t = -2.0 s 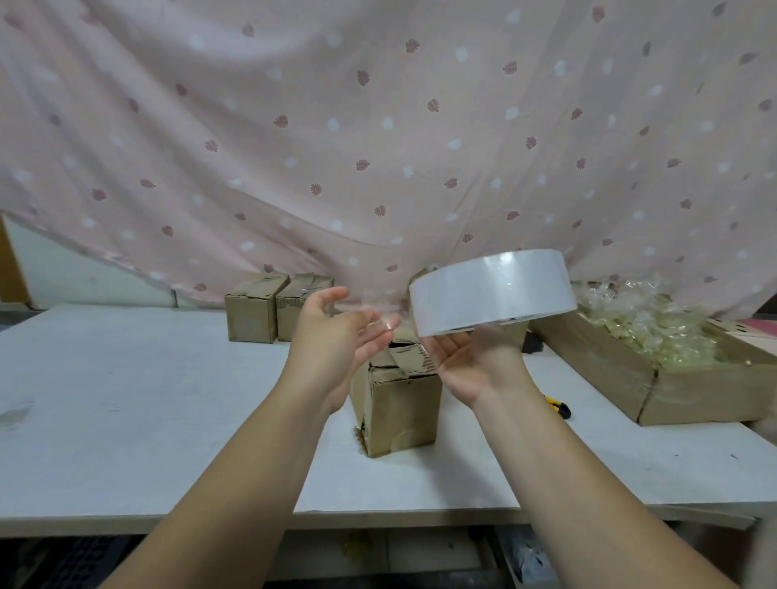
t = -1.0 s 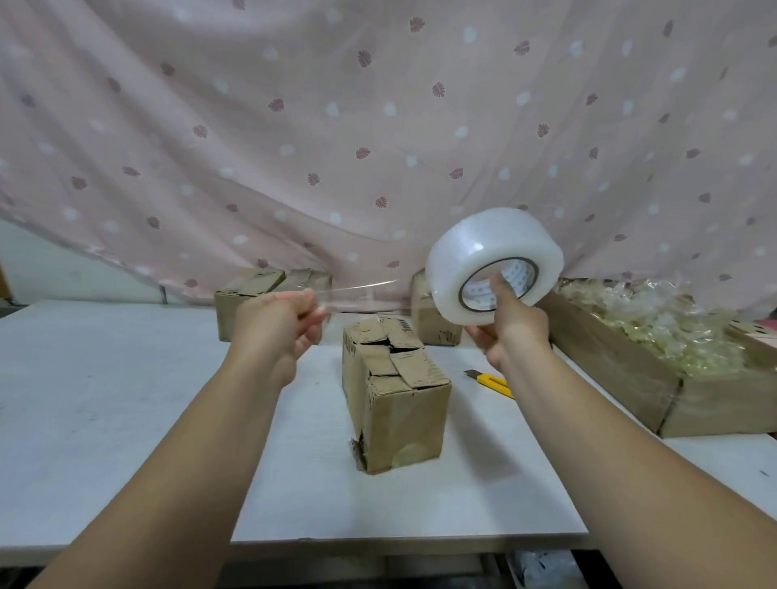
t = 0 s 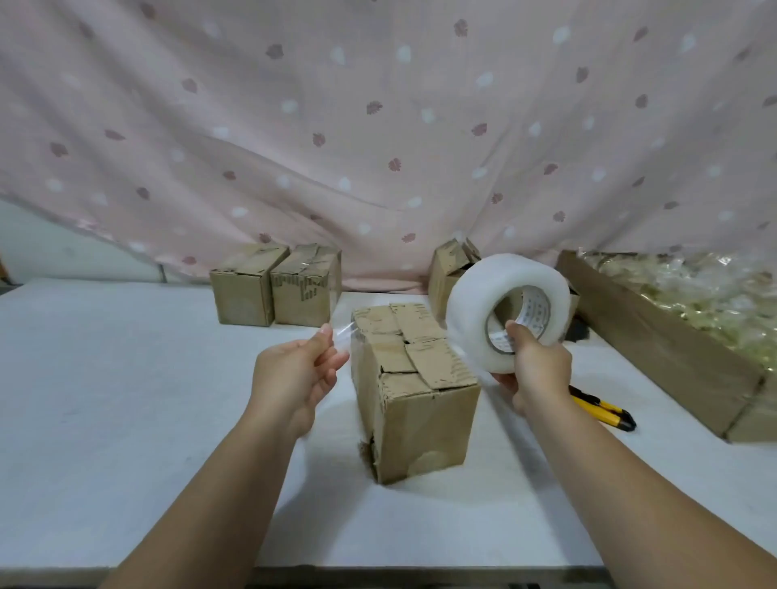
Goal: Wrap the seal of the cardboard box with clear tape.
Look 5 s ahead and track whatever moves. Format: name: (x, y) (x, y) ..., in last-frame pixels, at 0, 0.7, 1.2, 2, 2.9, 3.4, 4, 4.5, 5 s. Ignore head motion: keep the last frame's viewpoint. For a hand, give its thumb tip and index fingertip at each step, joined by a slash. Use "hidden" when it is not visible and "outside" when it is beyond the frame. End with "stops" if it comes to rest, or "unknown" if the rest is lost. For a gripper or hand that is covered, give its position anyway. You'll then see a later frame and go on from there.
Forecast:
clear tape roll: (509, 312) (489, 331) (486, 334) (478, 333) (466, 326) (490, 308) (477, 303) (478, 304) (462, 297)
small cardboard box: (414, 392) (416, 390) (410, 390) (403, 391) (374, 383) (406, 375) (381, 376) (388, 376) (381, 379)
left hand: (332, 326)/(336, 340) (347, 334)/(354, 354) (328, 338)/(341, 336) (412, 305)/(381, 314) (408, 344)/(385, 292) (422, 309)/(416, 300) (366, 324)/(341, 295) (388, 327)/(398, 313) (380, 325)/(353, 297)
right hand: (506, 320)/(517, 325) (495, 336)/(523, 335) (489, 345)/(520, 338) (483, 345)/(518, 322) (476, 337)/(510, 307) (473, 333)/(497, 308) (470, 328)/(463, 318) (470, 332)/(452, 324) (471, 316)/(466, 313)

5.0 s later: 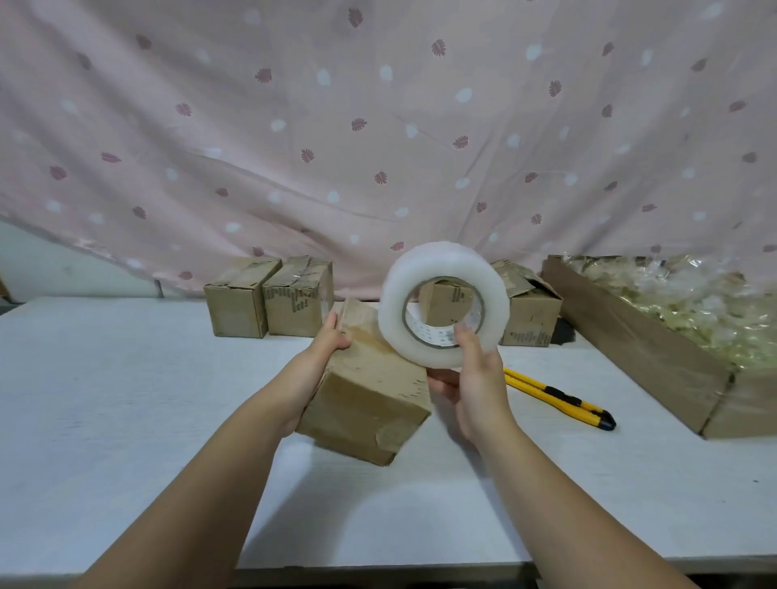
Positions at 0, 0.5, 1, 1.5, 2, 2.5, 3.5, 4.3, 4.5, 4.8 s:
clear tape roll: (444, 305) (387, 292) (417, 291) (409, 289) (435, 294) (459, 328) (449, 316) (460, 294) (461, 289) (454, 288)
small cardboard box: (365, 386) (360, 397) (361, 395) (358, 396) (362, 395) (360, 393) (356, 377) (392, 386) (401, 386) (397, 394)
left hand: (364, 335)/(340, 308) (332, 347)/(312, 322) (340, 362)/(321, 302) (333, 367)/(327, 311) (329, 362)/(326, 311) (324, 366)/(338, 321) (310, 343)/(303, 324) (332, 365)/(358, 363) (340, 369)/(367, 373) (336, 362)/(330, 346)
right hand: (452, 324)/(449, 320) (380, 314)/(393, 309) (421, 309)/(414, 310) (388, 309)/(391, 313) (424, 320)/(413, 324) (457, 350)/(462, 332) (434, 341)/(438, 323) (452, 322)/(447, 308) (457, 316)/(452, 315) (463, 315)/(464, 303)

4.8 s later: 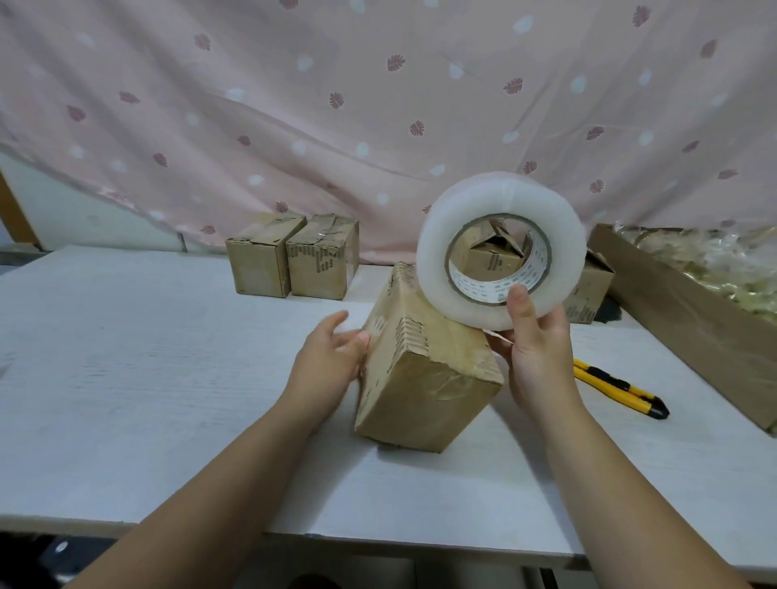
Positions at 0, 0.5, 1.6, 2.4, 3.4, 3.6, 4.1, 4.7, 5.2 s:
clear tape roll: (501, 251) (423, 242) (448, 241) (517, 328) (509, 280) (497, 271) (495, 264) (464, 258) (515, 267)
small cardboard box: (425, 364) (398, 371) (413, 370) (411, 363) (414, 338) (409, 340) (440, 366) stops
left hand: (362, 327)/(355, 310) (351, 286)/(365, 266) (402, 315)/(415, 270) (396, 317)/(422, 289) (364, 298)/(358, 268) (357, 311)/(355, 286) (381, 298)/(377, 268) (409, 326)/(425, 284) (402, 325)/(416, 273)
right hand: (514, 281)/(508, 270) (424, 283)/(451, 256) (459, 269)/(468, 264) (533, 325)/(546, 290) (512, 300)/(520, 289) (504, 298)/(509, 280) (526, 270)/(534, 253) (468, 285)/(489, 264) (535, 279)/(543, 260)

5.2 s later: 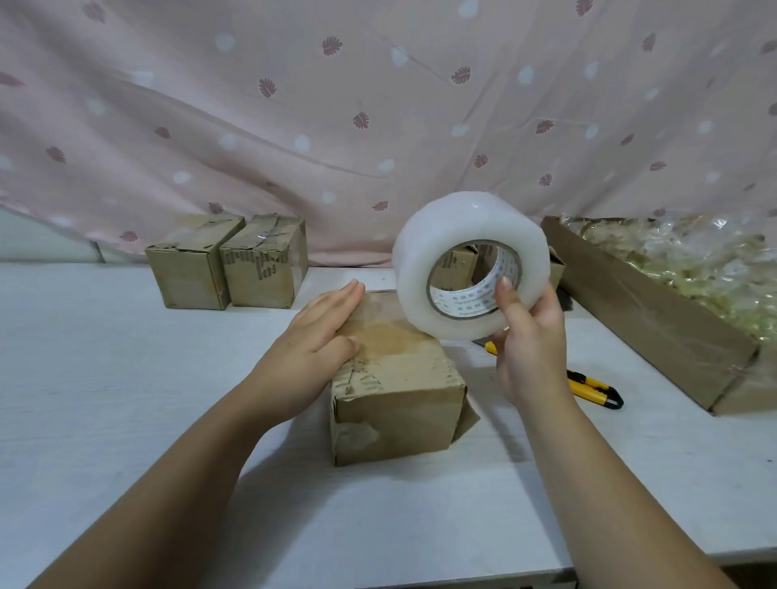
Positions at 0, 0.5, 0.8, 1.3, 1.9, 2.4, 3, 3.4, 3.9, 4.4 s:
clear tape roll: (471, 266) (490, 299) (493, 317) (462, 316) (446, 261) (493, 246) (408, 245) (444, 237) (456, 237) (447, 236)
small cardboard box: (395, 380) (398, 379) (397, 378) (353, 368) (344, 341) (425, 364) (397, 399) (400, 395) stops
left hand: (353, 337)/(367, 276) (348, 328)/(365, 282) (350, 338)/(372, 286) (318, 308)/(292, 287) (297, 313)/(313, 288) (367, 336)/(370, 291) (373, 341)/(374, 288) (361, 337)/(374, 270) (360, 334)/(377, 270) (376, 336)/(387, 278)
right hand: (492, 277)/(499, 257) (511, 296)/(537, 271) (519, 315)/(536, 284) (482, 313)/(506, 282) (463, 301)/(462, 272) (473, 295)/(472, 270) (418, 267)/(430, 253) (460, 247)/(457, 254) (471, 244)/(476, 229) (479, 257)/(478, 230)

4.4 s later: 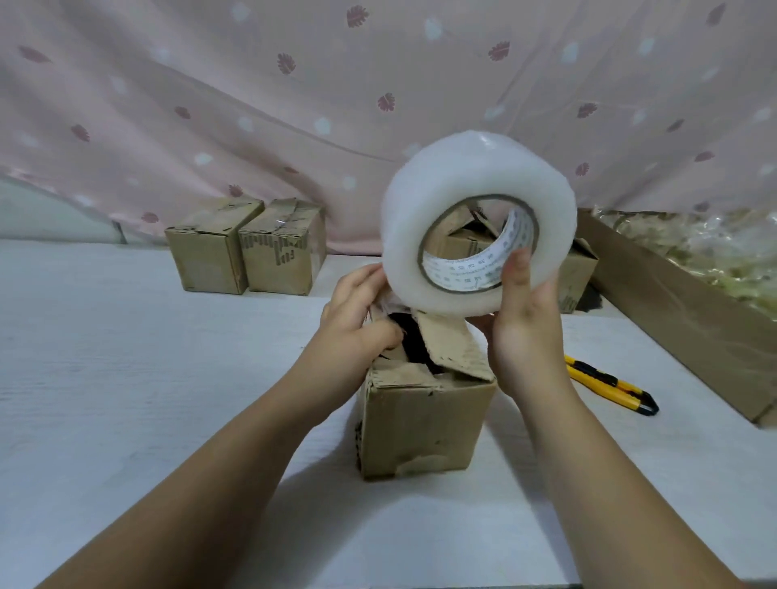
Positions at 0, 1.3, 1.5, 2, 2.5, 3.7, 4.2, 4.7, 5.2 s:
clear tape roll: (478, 225) (505, 229) (514, 236) (525, 248) (516, 246) (511, 323) (508, 323) (507, 324) (514, 321)
small cardboard box: (424, 389) (433, 383) (436, 380) (439, 379) (417, 379) (414, 379) (414, 374) (418, 378) (389, 378)
yellow utility knife: (601, 383) (601, 383) (601, 383) (601, 383) (601, 383) (601, 383) (601, 383) (621, 407) (621, 394)
left hand: (398, 329)/(410, 268) (461, 333)/(408, 260) (453, 330)/(405, 260) (453, 307)/(407, 245) (468, 303)/(428, 262) (409, 270)/(430, 267) (367, 287)/(385, 251) (427, 258)/(414, 250) (445, 328)/(456, 289)
right hand: (515, 248)/(511, 219) (528, 241)/(512, 226) (547, 248)/(503, 242) (501, 279)/(486, 264) (491, 281)/(484, 271) (523, 332)/(541, 293) (524, 330)/(550, 303) (522, 329)/(544, 310) (536, 302)/(553, 302)

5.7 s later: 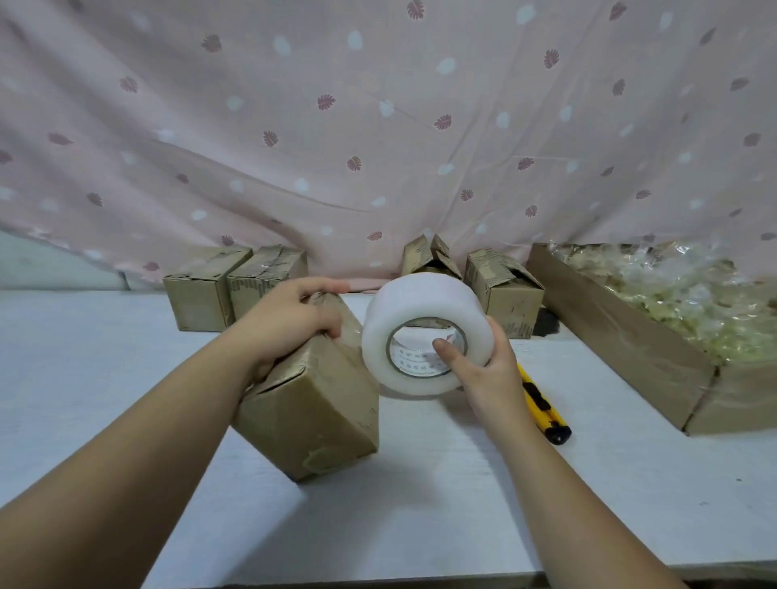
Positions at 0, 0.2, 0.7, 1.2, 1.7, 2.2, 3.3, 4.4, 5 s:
clear tape roll: (427, 335) (419, 330) (409, 320) (357, 291) (399, 282) (407, 281) (465, 344) (467, 348) (452, 357)
small cardboard box: (311, 389) (303, 390) (289, 391) (262, 394) (335, 401) (359, 404) (353, 400) (305, 403) (276, 395)
left hand: (342, 332)/(361, 290) (330, 326)/(349, 289) (318, 322)/(331, 266) (256, 339)/(282, 297) (308, 303)/(325, 293) (330, 330)/(339, 306) (325, 332)/(336, 312) (367, 368)/(346, 311) (337, 361)/(333, 309)
right hand: (427, 338)/(456, 312) (427, 346)/(447, 311) (396, 347)/(400, 329) (354, 320)/(350, 315) (397, 304)/(402, 302) (399, 305)/(397, 311) (482, 356)/(494, 334) (491, 352)/(506, 337) (474, 363)/(489, 324)

